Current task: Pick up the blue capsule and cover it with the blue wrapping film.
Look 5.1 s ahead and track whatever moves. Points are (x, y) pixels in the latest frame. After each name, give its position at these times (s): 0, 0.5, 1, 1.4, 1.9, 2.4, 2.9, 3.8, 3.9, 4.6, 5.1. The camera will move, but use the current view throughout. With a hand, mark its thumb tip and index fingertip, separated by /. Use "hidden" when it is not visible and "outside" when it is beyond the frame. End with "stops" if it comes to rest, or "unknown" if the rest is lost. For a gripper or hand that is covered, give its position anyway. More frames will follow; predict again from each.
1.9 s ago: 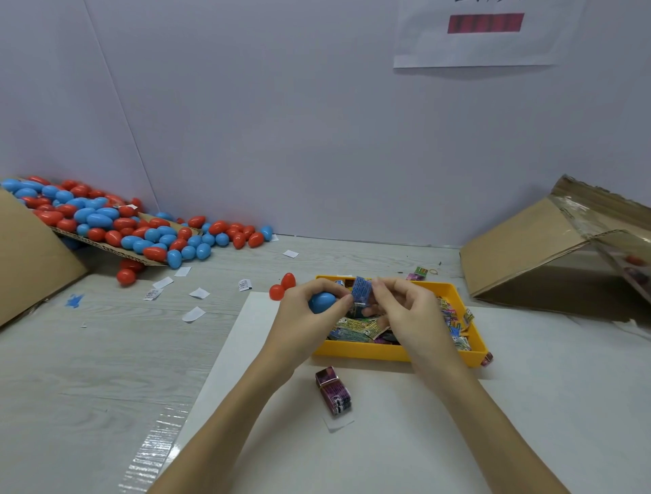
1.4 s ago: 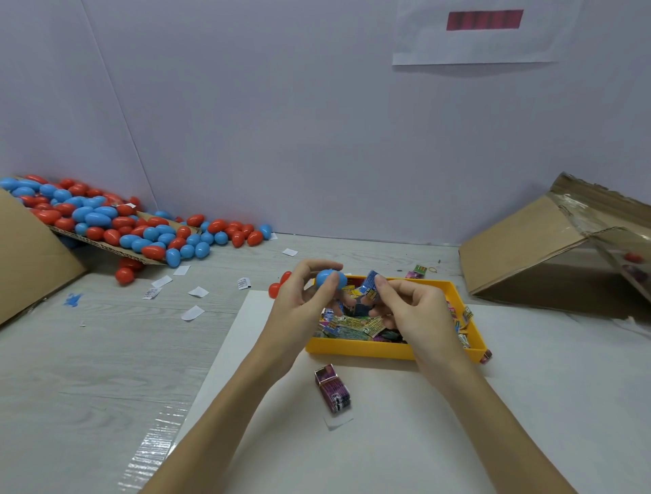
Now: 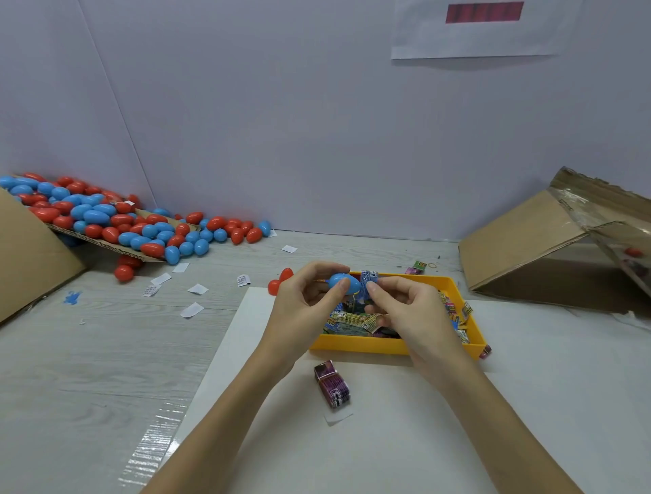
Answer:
blue plastic capsule: (344, 283) (343, 283) (342, 277) (346, 282) (344, 284) (346, 280) (347, 280) (347, 271) (353, 270) (349, 280) (323, 297)
blue wrapping film: (367, 285) (365, 290) (367, 282) (361, 286) (357, 279) (358, 274) (360, 276) (361, 272) (365, 271) (365, 282) (364, 283)
left hand: (346, 281)/(349, 268) (347, 280)/(349, 268) (339, 272)/(341, 262) (346, 280)/(345, 266) (347, 278)/(347, 271) (346, 278)/(347, 265) (346, 279)/(346, 258) (347, 277)/(342, 252) (354, 286)/(346, 247) (343, 276)/(348, 261) (358, 286)/(352, 288)
right hand: (369, 283)/(367, 282) (374, 274)/(363, 287) (379, 272)/(364, 279) (371, 277)/(358, 287) (364, 283)/(361, 273) (366, 279)/(363, 266) (366, 279)/(360, 270) (356, 280)/(358, 263) (362, 278)/(361, 261) (369, 277)/(366, 271) (370, 283)/(367, 277)

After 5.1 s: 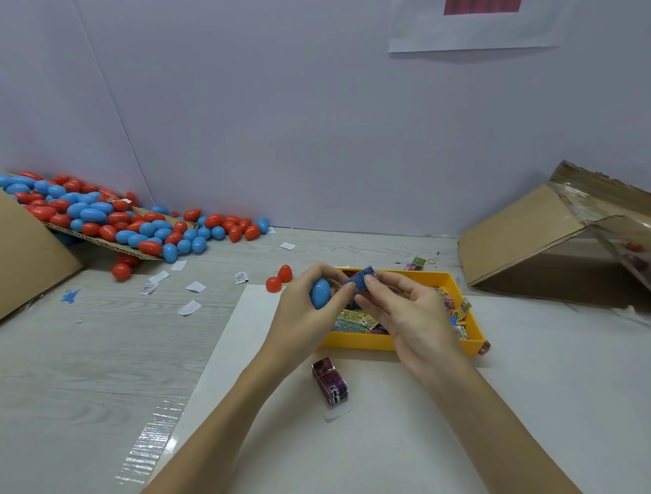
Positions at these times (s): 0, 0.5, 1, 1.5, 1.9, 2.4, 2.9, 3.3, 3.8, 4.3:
blue plastic capsule: (320, 293) (322, 297) (339, 282) (349, 280) (347, 273) (347, 273) (348, 272) (350, 275) (347, 279) (351, 287)
blue wrapping film: (362, 279) (354, 295) (363, 285) (363, 279) (359, 267) (360, 268) (363, 272) (357, 285) (352, 289) (353, 293)
left hand: (356, 282)/(350, 285) (345, 290)/(351, 274) (338, 282)/(345, 260) (353, 290)/(344, 263) (348, 287)/(340, 263) (348, 283)/(342, 260) (346, 282)/(345, 256) (347, 284)/(348, 243) (344, 277)/(349, 255) (346, 279)/(353, 262)
right hand: (368, 279)/(365, 274) (357, 290)/(359, 294) (370, 275)/(363, 280) (363, 282)/(364, 273) (362, 275)/(364, 260) (364, 273)/(362, 259) (361, 275)/(359, 262) (358, 273)/(344, 276) (351, 272)/(330, 283) (352, 277)/(331, 290)

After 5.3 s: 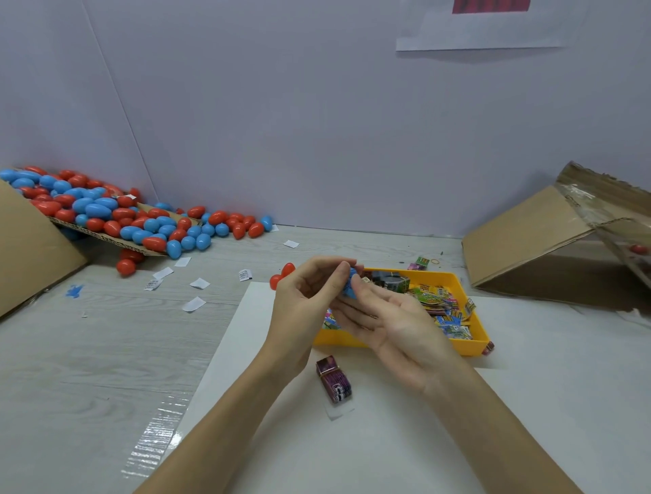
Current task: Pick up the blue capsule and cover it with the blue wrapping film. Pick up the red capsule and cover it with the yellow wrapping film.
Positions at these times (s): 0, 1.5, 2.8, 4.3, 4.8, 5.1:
red plastic capsule: (256, 230) (256, 230) (345, 281) (308, 281) (312, 286) (312, 285)
left hand: (344, 267)/(353, 263) (263, 259)/(262, 245) (355, 290)/(355, 269) (317, 279)/(332, 281) (344, 278)/(340, 284) (335, 270)/(336, 283)
right hand: (354, 276)/(335, 275) (385, 277)/(373, 287) (363, 294)/(359, 293) (354, 302)/(361, 325) (373, 271)/(355, 275) (373, 269)/(353, 274)

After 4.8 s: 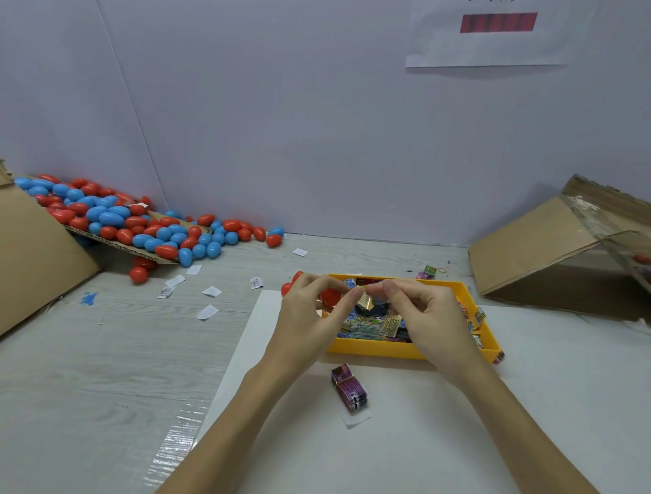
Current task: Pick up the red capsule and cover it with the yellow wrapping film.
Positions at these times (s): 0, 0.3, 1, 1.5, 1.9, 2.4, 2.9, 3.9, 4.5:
red plastic capsule: (331, 296) (330, 295) (340, 301) (343, 307) (353, 301) (336, 301) (334, 296) (355, 288) (352, 286)
yellow wrapping film: (365, 301) (360, 296) (367, 297) (370, 311) (374, 295) (366, 300) (368, 301) (369, 284) (367, 283)
left hand: (360, 288)/(354, 293) (350, 280)/(350, 292) (361, 300)/(358, 300) (365, 314)/(367, 308) (350, 300)/(359, 286) (365, 295)/(359, 296) (349, 292)/(344, 274) (363, 291)/(360, 280) (359, 289)/(357, 276)
right hand: (388, 281)/(369, 285) (389, 279)/(367, 284) (375, 297)/(369, 300) (372, 311)/(366, 307) (381, 296)/(386, 291) (372, 294)/(373, 289) (378, 294)/(379, 303) (377, 293)/(376, 281) (370, 296)/(370, 279)

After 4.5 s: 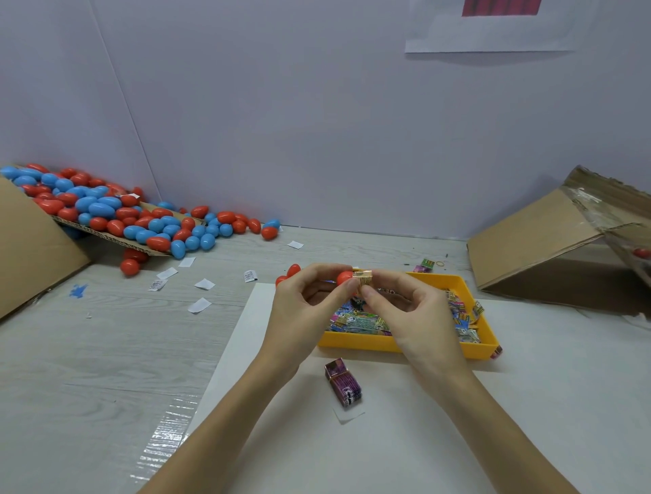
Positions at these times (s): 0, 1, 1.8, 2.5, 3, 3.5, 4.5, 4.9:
red plastic capsule: (347, 279) (361, 283) (365, 285) (367, 290) (360, 279) (368, 277) stops
yellow wrapping film: (362, 276) (364, 294) (369, 295) (369, 298) (369, 282) (371, 278) stops
left hand: (354, 281)/(351, 269) (347, 272)/(365, 276) (359, 283)/(367, 268) (356, 287)/(366, 271) (360, 281)/(362, 263) (354, 298)/(359, 265) (355, 294)/(354, 264) (350, 296)/(353, 269)
right hand: (365, 289)/(365, 272) (364, 278)/(342, 291) (367, 276)/(344, 290) (369, 275)/(347, 284) (365, 276)/(348, 279) (357, 285)/(364, 265) (358, 284)/(359, 265) (359, 285)/(361, 269)

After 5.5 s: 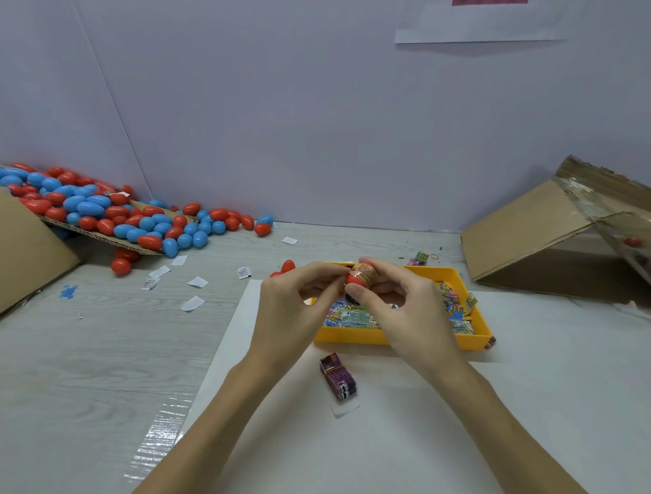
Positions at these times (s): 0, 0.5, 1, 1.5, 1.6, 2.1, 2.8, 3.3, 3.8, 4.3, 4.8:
red plastic capsule: (361, 277) (358, 282) (357, 280) (364, 275) (358, 275) (356, 280) (616, 188) hidden hidden hidden hidden
yellow wrapping film: (364, 274) (360, 279) (360, 278) (364, 278) (358, 279) (353, 279) (612, 188) hidden hidden hidden hidden
red plastic capsule: (262, 229) (262, 229) (262, 229) (262, 229) (262, 229) (262, 229) (262, 229) (262, 229) (262, 227) (338, 269) (362, 277)
left hand: (340, 283)/(346, 270) (340, 285)/(341, 274) (336, 282)/(336, 274) (341, 270)/(344, 262) (349, 281)/(346, 271) (352, 293)/(351, 273) (330, 271)/(339, 285) (270, 258)/(275, 255) (269, 235)/(270, 233) (336, 260)/(342, 261) (371, 279)/(364, 264)
right hand: (350, 284)/(361, 255) (348, 295)/(352, 263) (348, 287)/(352, 274) (354, 290)/(362, 248) (351, 293)/(355, 247) (361, 286)/(356, 279) (593, 186)/(577, 174) (386, 273)/(374, 284) (379, 279)/(371, 289) (380, 282)/(371, 272) (360, 298)/(366, 256)

